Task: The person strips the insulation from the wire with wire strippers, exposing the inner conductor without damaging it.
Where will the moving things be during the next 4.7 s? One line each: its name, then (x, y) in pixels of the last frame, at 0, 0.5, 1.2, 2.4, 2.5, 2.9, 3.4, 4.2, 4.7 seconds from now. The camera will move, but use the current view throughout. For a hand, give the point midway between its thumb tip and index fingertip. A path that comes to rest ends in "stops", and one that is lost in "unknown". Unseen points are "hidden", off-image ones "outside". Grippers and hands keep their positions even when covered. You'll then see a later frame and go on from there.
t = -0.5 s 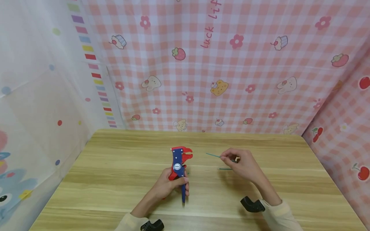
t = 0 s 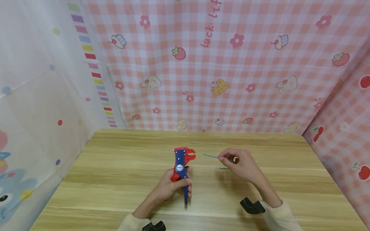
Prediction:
red and blue wire stripper: (180, 169) (182, 170) (184, 172) (186, 174) (186, 174) (185, 174) (183, 172) stops
left hand: (189, 177) (191, 178) (193, 180) (194, 183) (194, 183) (193, 183) (190, 182) (193, 178) (192, 178)

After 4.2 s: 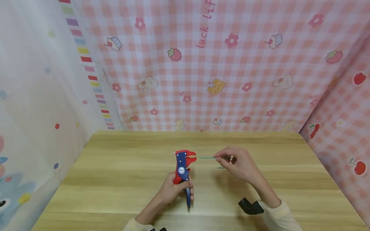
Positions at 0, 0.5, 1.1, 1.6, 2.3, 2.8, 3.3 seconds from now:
red and blue wire stripper: (182, 171) (182, 170) (177, 171) (171, 171) (160, 171) stops
light blue wire: (211, 157) (214, 158) (222, 157) (228, 154) (232, 152) stops
left hand: (192, 178) (190, 178) (187, 177) (180, 176) (171, 175) (167, 174) (165, 173)
right hand: (214, 157) (216, 157) (223, 155) (228, 152) (231, 151) (232, 151) (235, 151)

